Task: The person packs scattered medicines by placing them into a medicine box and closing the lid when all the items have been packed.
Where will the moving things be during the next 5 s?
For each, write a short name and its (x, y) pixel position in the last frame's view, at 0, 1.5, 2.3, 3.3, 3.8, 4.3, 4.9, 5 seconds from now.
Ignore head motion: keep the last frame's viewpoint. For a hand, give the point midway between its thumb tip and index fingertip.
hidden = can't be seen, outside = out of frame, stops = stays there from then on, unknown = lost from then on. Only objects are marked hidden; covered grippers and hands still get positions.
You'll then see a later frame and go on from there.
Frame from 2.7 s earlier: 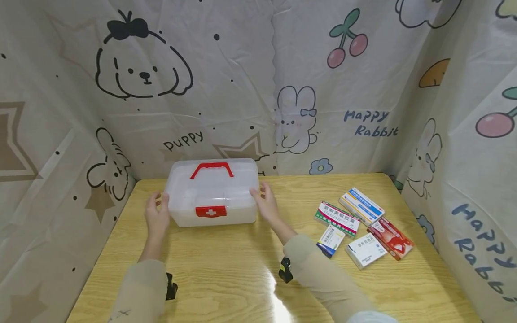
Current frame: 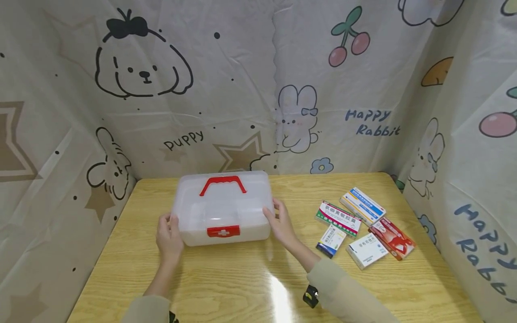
translucent white first-aid box with red handle and latch: (223, 209) (234, 223) stops
left hand: (171, 213) (180, 228) (183, 231) (188, 231) (188, 231) (187, 229) (186, 223) (185, 222)
right hand: (262, 201) (276, 218) (280, 224) (275, 229) (276, 229) (276, 226) (277, 220) (277, 219)

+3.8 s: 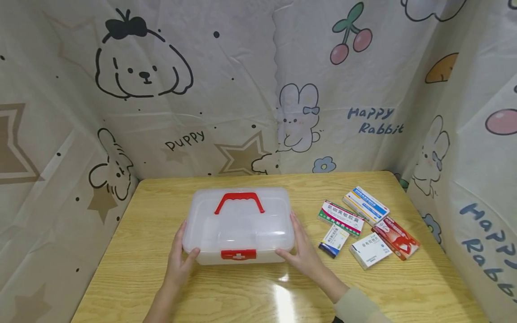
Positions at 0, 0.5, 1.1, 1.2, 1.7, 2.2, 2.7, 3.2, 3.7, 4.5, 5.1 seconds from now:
translucent white first-aid box with red handle and latch: (239, 226) (238, 226) (238, 225) (238, 225) (237, 225) (237, 223) (237, 222) (238, 219) (238, 214) stops
left hand: (189, 232) (188, 230) (187, 224) (186, 222) (185, 210) (182, 199) (178, 187) (179, 179) (186, 172) (194, 175) (193, 181)
right hand: (277, 229) (278, 226) (279, 220) (279, 219) (282, 213) (284, 200) (283, 188) (285, 176) (286, 172) (278, 176) (279, 180)

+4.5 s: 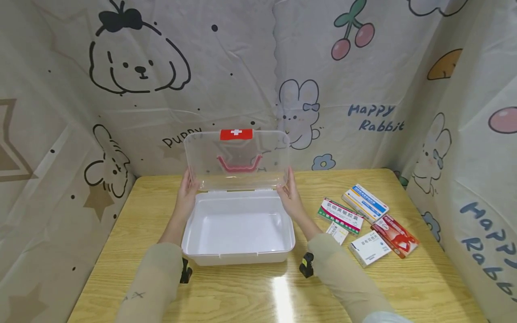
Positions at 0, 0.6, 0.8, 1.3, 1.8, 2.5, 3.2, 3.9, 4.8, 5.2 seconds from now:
left hand: (192, 173) (191, 179) (191, 181) (192, 183) (192, 185) (192, 187) (192, 187) (192, 187) (190, 208) (187, 216)
right hand: (278, 174) (278, 178) (278, 178) (277, 181) (277, 183) (278, 184) (277, 184) (277, 184) (280, 187) (291, 188)

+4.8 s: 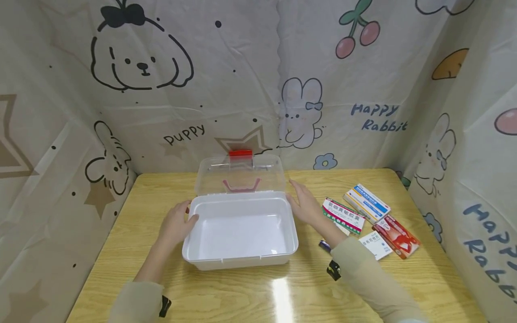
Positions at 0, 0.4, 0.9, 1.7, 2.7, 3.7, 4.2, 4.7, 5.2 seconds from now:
white medicine carton with green and magenta stripes: (343, 216) (343, 216) (342, 215) (341, 214) (341, 214) (335, 203) (328, 193) (318, 185) (302, 185)
left hand: (191, 206) (188, 214) stops
right hand: (282, 186) (293, 188) (309, 193) (318, 203) (318, 204) (311, 195) (305, 186) (295, 180) (278, 182)

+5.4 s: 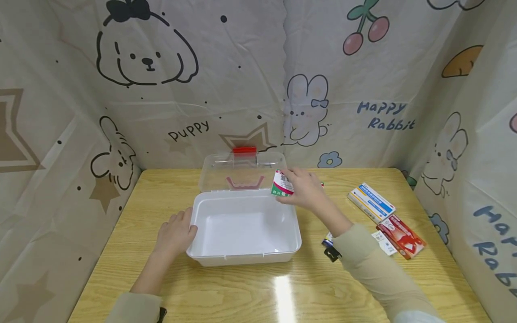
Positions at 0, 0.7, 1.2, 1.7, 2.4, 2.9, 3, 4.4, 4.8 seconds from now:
white medicine carton with green and magenta stripes: (297, 186) (267, 195) (252, 204) (244, 213) (237, 218) (233, 212) (232, 212) (228, 222) (227, 224)
right hand: (273, 183) (243, 194) (229, 202) (222, 213) (216, 220) (213, 214) (212, 214) (208, 222) (210, 227)

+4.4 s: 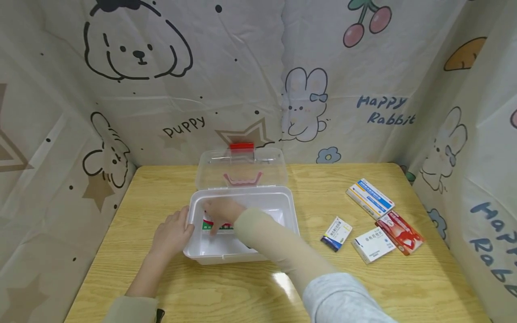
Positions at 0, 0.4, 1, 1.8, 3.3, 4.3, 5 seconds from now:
right hand: (205, 220) (207, 225) (204, 226) (203, 225) (211, 216) (247, 191) (288, 185)

